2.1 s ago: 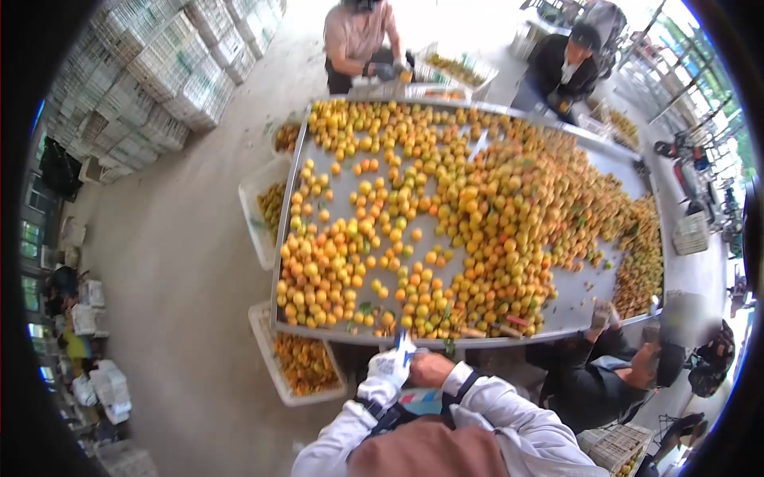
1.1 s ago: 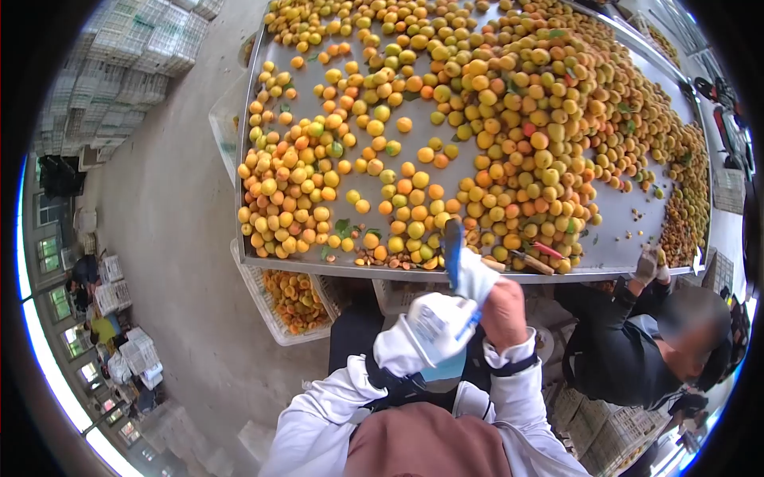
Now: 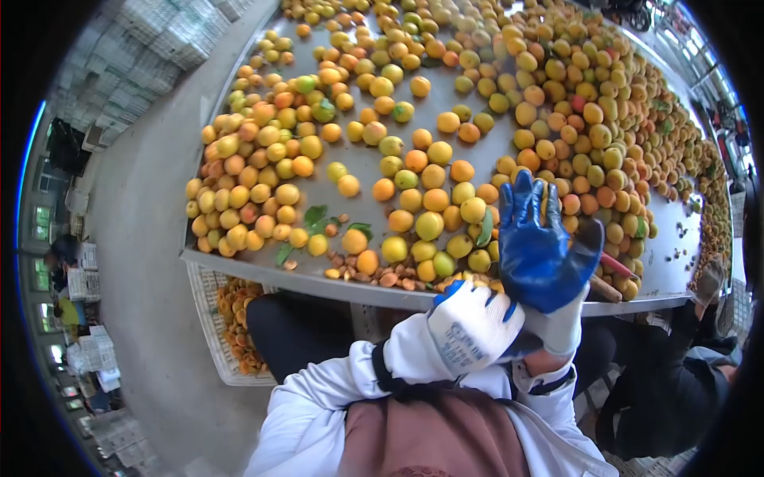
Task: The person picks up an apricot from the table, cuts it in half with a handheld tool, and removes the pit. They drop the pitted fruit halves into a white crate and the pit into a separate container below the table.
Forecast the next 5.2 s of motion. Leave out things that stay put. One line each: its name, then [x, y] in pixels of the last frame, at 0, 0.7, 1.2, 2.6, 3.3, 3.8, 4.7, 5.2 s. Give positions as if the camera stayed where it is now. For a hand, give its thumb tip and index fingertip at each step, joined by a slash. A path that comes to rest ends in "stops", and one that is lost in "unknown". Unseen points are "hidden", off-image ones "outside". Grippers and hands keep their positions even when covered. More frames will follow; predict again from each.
wooden-handled loop pitting tool: hidden hidden hidden [529, 303] [572, 344] [531, 353] [528, 346] [504, 352]
orange apricot half: hidden hidden hidden [453, 298] [469, 291] [494, 324] [512, 351] [489, 339]
left hand: [502, 332]/[512, 308] [463, 455]/[461, 449] [477, 476]/[473, 468] [394, 289]/[398, 265] [461, 289]/[453, 269] [471, 323]/[485, 286] [494, 351]/[505, 313] [472, 326]/[485, 290]
right hand: [592, 237]/[544, 196] [481, 405]/[496, 376] [569, 439]/[480, 414] [540, 309]/[553, 287] [574, 316]/[560, 305] [521, 337]/[505, 326] [514, 329]/[496, 327] [493, 340]/[483, 328]

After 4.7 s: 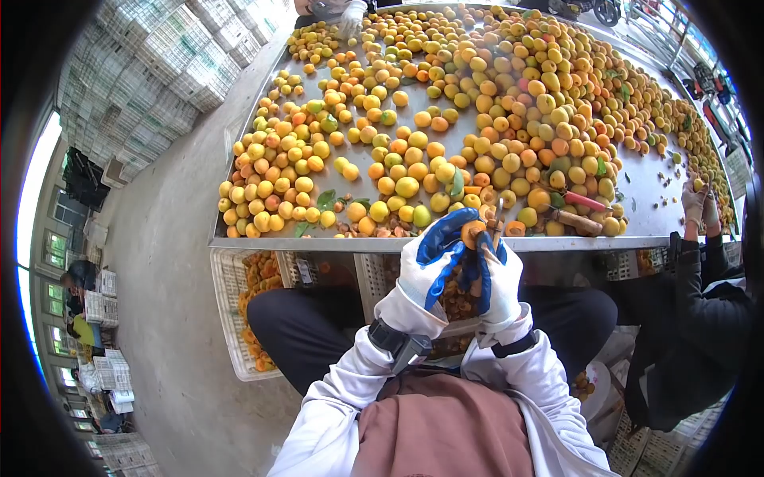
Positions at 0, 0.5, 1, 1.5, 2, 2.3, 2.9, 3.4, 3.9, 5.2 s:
wooden-handled loop pitting tool: [493, 238] [474, 250] [463, 255] [441, 271] [457, 263] [447, 274] [448, 276] [448, 281] [446, 279] [458, 280]
orange apricot half: [473, 233] [453, 229] [437, 242] [421, 255] [423, 250] [425, 246] [432, 251] [431, 260] [438, 251] hidden
left hand: [462, 243]/[467, 216] [440, 227]/[447, 202] [417, 226]/[421, 205] [402, 223]/[429, 220] [436, 240]/[455, 224] [402, 231]/[440, 226] [416, 233]/[445, 237] [423, 238]/[442, 249] [424, 232]/[455, 234] [398, 210]/[405, 188]
right hand: [482, 236]/[470, 243] [468, 252]/[460, 247] [450, 275]/[452, 251] [434, 287]/[439, 273] [448, 273]/[440, 272] [441, 289]/[440, 285] [438, 290]/[441, 286] [437, 298]/[432, 280] [441, 290]/[440, 294] [448, 302]/[449, 284]

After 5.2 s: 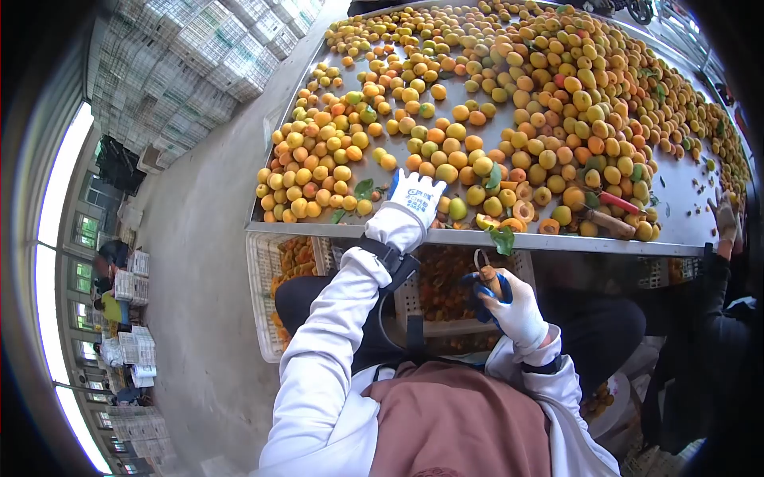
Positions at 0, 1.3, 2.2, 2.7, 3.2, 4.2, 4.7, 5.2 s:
wooden-handled loop pitting tool: [488, 274] [484, 268] [481, 274] [480, 279] [476, 286] [485, 285] [541, 268] [551, 264]
yellow-green apricot half: hidden [474, 245] [476, 256] [464, 262] [459, 253] hidden hidden hidden
orange apricot half: [512, 225] [512, 225] [512, 225] [512, 225] [512, 225] [512, 225] [530, 216] [522, 203]
left hand: [434, 202]/[442, 180] [460, 227]/[484, 234] [466, 236]/[486, 245] [459, 232]/[475, 251] [447, 229]/[472, 237] [314, 245]/[308, 230] [527, 212]/[539, 203] [517, 213]/[526, 188]
right hand: [477, 296]/[480, 278] [471, 284]/[477, 280] [468, 288]/[466, 282] [470, 298]/[463, 284] [470, 307]/[461, 297] [481, 300]/[492, 292] [526, 283]/[536, 269] [534, 277]/[539, 270]

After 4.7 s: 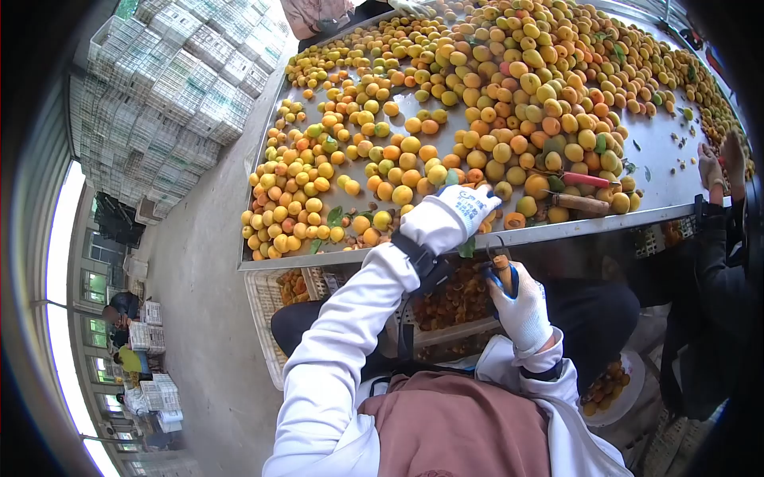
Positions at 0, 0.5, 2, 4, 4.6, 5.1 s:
wooden-handled loop pitting tool: [503, 266] [513, 260] [450, 285] [437, 294] [459, 282] [490, 225]
orange apricot half: [489, 215] [477, 204] [434, 266] [398, 292] [260, 306] hidden
left hand: [484, 211]/[496, 199] [473, 214]/[477, 188] [409, 236]/[438, 251] [378, 284]/[389, 282] [241, 301]/[252, 294] [350, 288]/[347, 282]
right hand: [489, 284]/[498, 268] [496, 277]/[501, 268] [441, 302]/[448, 296] [441, 317]/[436, 320] [454, 291]/[455, 290] [482, 222]/[483, 216]

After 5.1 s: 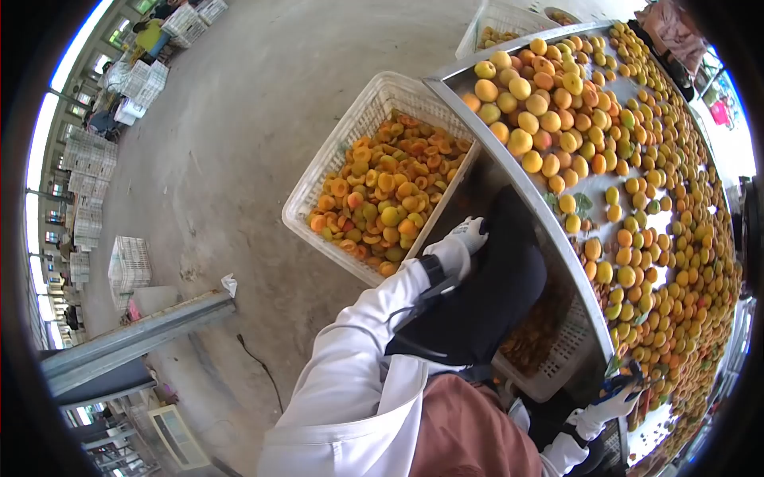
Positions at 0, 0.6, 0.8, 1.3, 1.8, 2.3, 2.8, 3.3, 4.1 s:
wooden-handled loop pitting tool: [633, 384] [636, 378] [636, 377] [639, 384] [621, 387] [609, 385] [594, 376] [600, 381] [586, 385]
white crate of apricot halves: [382, 185] [380, 184] [380, 184] [405, 182] [403, 196] stops
orange apricot half: [592, 248] [592, 248] [592, 248] [592, 248] [592, 248] [632, 271] [604, 332] [604, 353] [599, 366]
left hand: [486, 236]/[482, 222] [482, 207]/[474, 198] [483, 209]/[476, 200] [483, 201]/[491, 185] [601, 265]/[621, 260] [643, 298]/[649, 277] [621, 334]/[627, 335] [622, 358]/[623, 360] [632, 356]/[614, 380]
right hand: [635, 380]/[634, 372] [629, 376]/[635, 371] [629, 375]/[637, 369] [640, 380]/[636, 369] [613, 380]/[619, 380] [595, 385]/[603, 376] [584, 386]/[585, 376] [593, 387]/[584, 382] [582, 391]/[568, 389]

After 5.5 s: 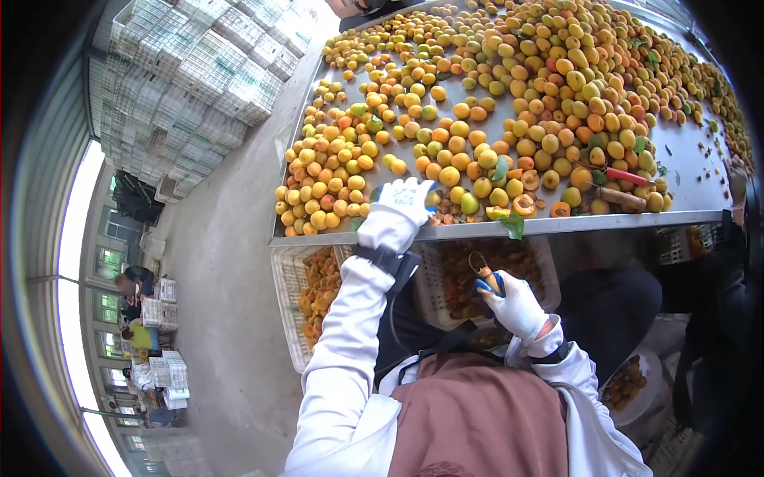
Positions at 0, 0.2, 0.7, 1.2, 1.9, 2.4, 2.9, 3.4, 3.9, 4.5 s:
wooden-handled loop pitting tool: [487, 275] [493, 273] [487, 273] [510, 270] [503, 273] [495, 277] [497, 278] [499, 276] [491, 284] [486, 280]
orange apricot half with pit: [417, 215] [417, 215] [417, 215] [417, 215] [416, 203] [444, 223] [486, 253] [489, 257] [480, 260] [476, 259]
left hand: [429, 211]/[427, 186] [433, 203]/[431, 180] [441, 222]/[467, 213] [299, 260]/[291, 252] [416, 202]/[415, 196] [426, 213]/[450, 206] [470, 229]/[500, 252] [475, 237]/[498, 253] [476, 241]/[479, 260] [458, 231]/[487, 252]
right hand: [482, 291]/[489, 287] [488, 291]/[493, 286] [482, 293]/[484, 286] [500, 288]/[502, 281] [495, 290]/[500, 281] [488, 296]/[491, 287] [488, 296]/[498, 286] [490, 294]/[498, 289] [483, 300]/[490, 300] [482, 291]/[474, 301]

